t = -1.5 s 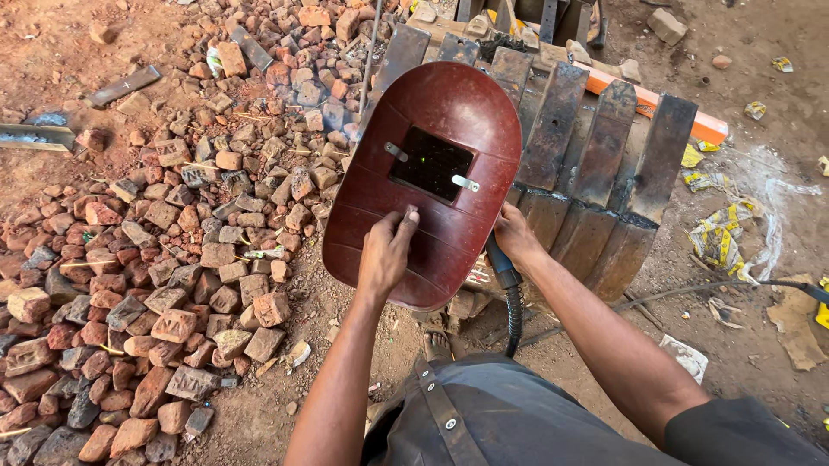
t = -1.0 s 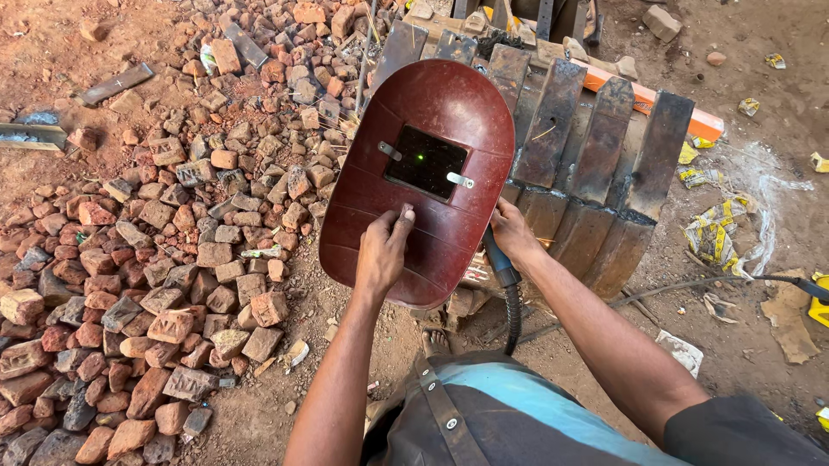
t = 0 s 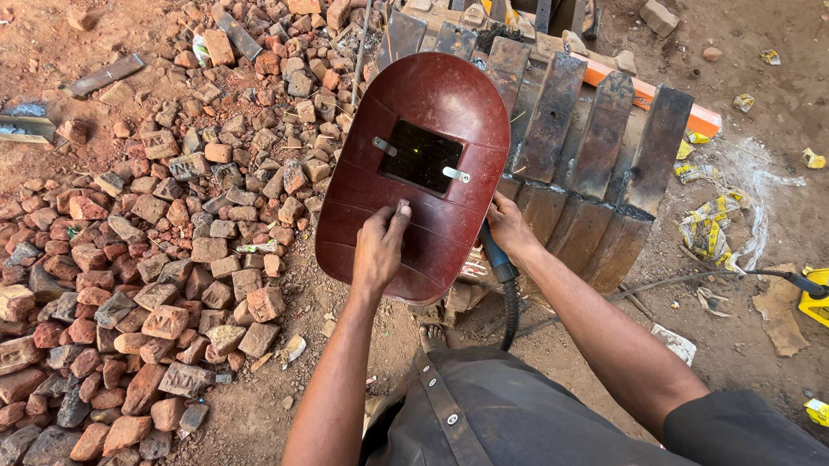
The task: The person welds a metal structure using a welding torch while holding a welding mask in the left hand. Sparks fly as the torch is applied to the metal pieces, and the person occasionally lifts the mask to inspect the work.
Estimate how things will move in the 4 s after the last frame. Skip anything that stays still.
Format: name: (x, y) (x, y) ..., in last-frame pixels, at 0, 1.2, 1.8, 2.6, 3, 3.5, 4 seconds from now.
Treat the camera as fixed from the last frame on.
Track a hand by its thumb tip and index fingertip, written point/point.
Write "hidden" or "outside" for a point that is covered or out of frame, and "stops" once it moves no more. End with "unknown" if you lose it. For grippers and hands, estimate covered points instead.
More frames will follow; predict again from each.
maroon welding mask: (413, 176) (407, 176) (298, 168) (398, 174) (411, 178) stops
blue-handled welding torch: (491, 243) (488, 241) (486, 225) (484, 234) stops
left hand: (406, 207)/(408, 225) (396, 209)/(392, 215) (315, 202)/(333, 222) (390, 207)/(391, 217) (400, 210)/(402, 222) stops

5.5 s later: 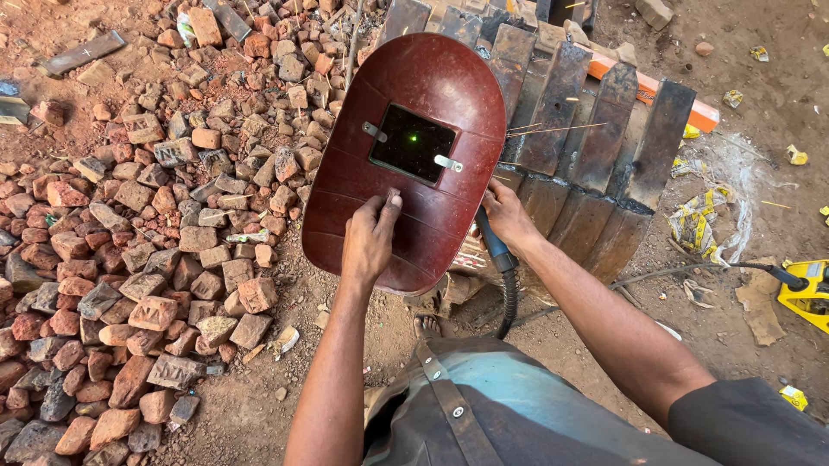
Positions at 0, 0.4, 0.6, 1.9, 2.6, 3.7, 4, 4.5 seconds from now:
maroon welding mask: (405, 163) (404, 163) (405, 164) (404, 162) (404, 161) (279, 180) (288, 184) (271, 183)
blue-handled welding torch: (484, 228) (485, 228) (485, 229) (483, 227) (483, 228) (536, 258) (564, 272) (479, 243)
left hand: (396, 197)/(396, 211) (396, 196)/(396, 212) (396, 196)/(396, 211) (395, 196)/(393, 206) (394, 195)/(393, 208) (288, 214)/(303, 235) (292, 214)/(305, 230) (279, 223)/(293, 240)
right hand: (479, 186)/(472, 179) (478, 185)/(469, 182) (479, 186)/(472, 180) (479, 185)/(470, 178) (477, 182)/(467, 183) (535, 238)/(539, 225) (569, 242)/(564, 222) (490, 221)/(480, 210)

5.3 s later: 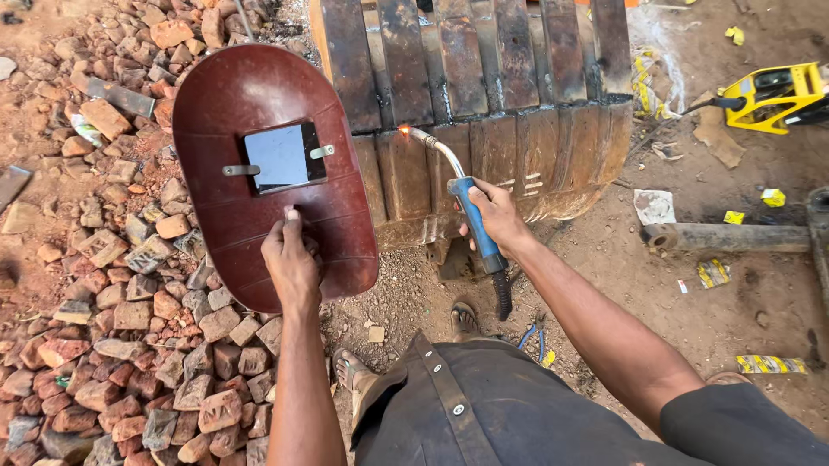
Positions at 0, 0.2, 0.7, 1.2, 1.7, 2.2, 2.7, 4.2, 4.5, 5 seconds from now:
maroon welding mask: (275, 177) (280, 170) (371, 158) (399, 161) (398, 162) (399, 161) (397, 160) (396, 158) (396, 160) (331, 142)
blue-handled welding torch: (471, 214) (467, 212) (467, 221) (475, 241) (474, 240) (475, 242) (476, 238) (475, 238) (475, 238) (481, 218)
left hand: (292, 216)/(308, 233) (294, 208)/(312, 226) (361, 193)/(362, 198) (388, 198)/(386, 203) (388, 197)/(386, 205) (387, 195)/(388, 210) (387, 194)/(387, 211) (385, 196)/(388, 208) (385, 196)/(387, 208) (331, 187)/(342, 204)
right hand: (471, 190)/(457, 183) (465, 187)/(453, 180) (458, 182)/(449, 176) (453, 189)/(447, 200) (452, 187)/(446, 201) (460, 192)/(451, 200) (459, 184)/(454, 202) (458, 184)/(459, 202) (457, 184)/(457, 203) (480, 194)/(478, 186)

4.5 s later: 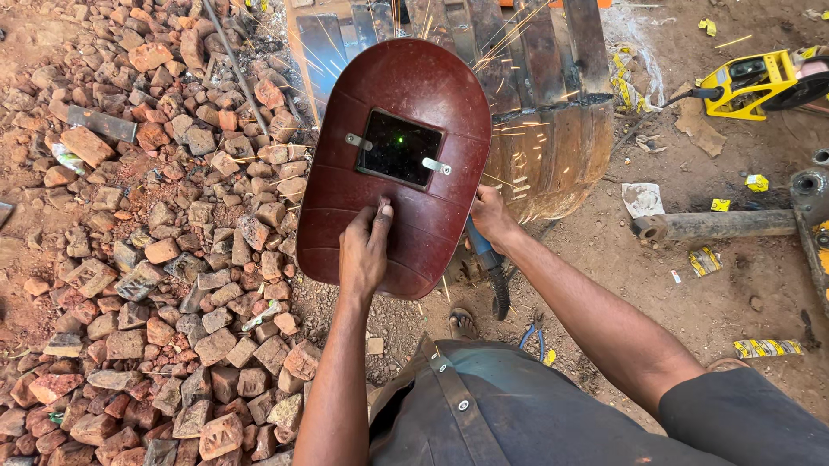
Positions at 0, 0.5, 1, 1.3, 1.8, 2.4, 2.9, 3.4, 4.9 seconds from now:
maroon welding mask: (394, 167) (327, 154) (256, 185) (248, 182) (280, 168) (409, 172) (416, 173) stops
blue-handled welding torch: (477, 238) (480, 217) (491, 229) (478, 238) (470, 240) (475, 261) stops
left hand: (387, 204)/(388, 216) (331, 199)/(343, 215) (280, 225)/(299, 236) (275, 222)/(294, 238) (301, 215)/(317, 226) (398, 208)/(393, 213) (404, 209)/(402, 222) stops
right hand: (455, 186)/(455, 205) (478, 194)/(475, 186) (500, 200)/(485, 220) (486, 206)/(468, 227) (472, 207)/(463, 231) (468, 213)/(454, 235) (467, 209)/(460, 231) stops

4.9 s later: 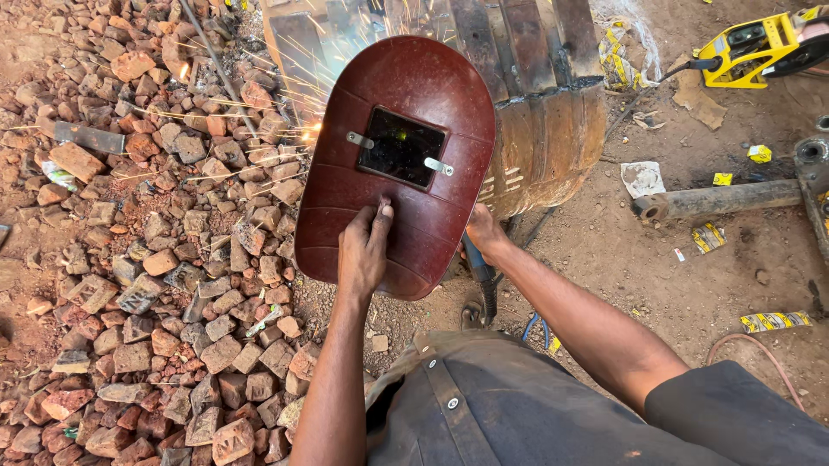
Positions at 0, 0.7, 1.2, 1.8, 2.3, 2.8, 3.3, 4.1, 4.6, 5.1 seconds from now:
maroon welding mask: (395, 166) (394, 167) (393, 169) (393, 169) (387, 167) (220, 268) (257, 300) (316, 225) (324, 216) (321, 210)
blue-handled welding torch: (471, 252) (471, 251) (472, 251) (473, 251) (473, 231) (522, 201) (532, 175) (508, 133) (514, 118) (527, 103)
left hand: (387, 205)/(388, 223) (386, 206)/(385, 230) (385, 207)/(386, 230) (385, 207)/(385, 224) (375, 204)/(374, 210) (252, 293)/(283, 288) (285, 319)/(315, 323) (353, 256)/(374, 263) (364, 248)/(384, 253) (357, 243)/(379, 252)
right hand: (459, 203)/(453, 224) (455, 199)/(454, 218) (456, 195)/(452, 219) (455, 196)/(448, 216) (459, 182)/(454, 214) (521, 162)/(500, 186) (518, 138)/(510, 175) (485, 103)/(492, 139) (492, 90)/(497, 125) (492, 80)/(508, 115)

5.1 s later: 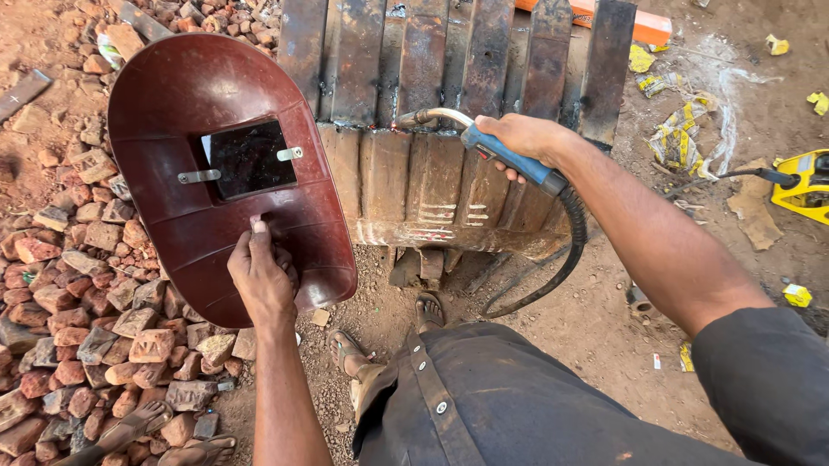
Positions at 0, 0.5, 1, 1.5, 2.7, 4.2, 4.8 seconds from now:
maroon welding mask: (232, 180) (218, 202) (232, 178) (288, 158) (389, 145) (384, 146) (382, 146)
blue-handled welding torch: (508, 155) (518, 93) (513, 87) (499, 87) (519, 83) (514, 83) (510, 81)
left hand: (257, 223)/(279, 240) (247, 240)/(267, 256) (266, 225)/(287, 241) (304, 217)/(320, 227) (382, 194)/(382, 214) stops
right hand: (478, 119)/(488, 160) (486, 72)/(480, 84) (476, 81)/(472, 88) (467, 83)/(463, 88) (469, 80)/(482, 98) (469, 82)/(478, 97) (462, 77)/(471, 93)

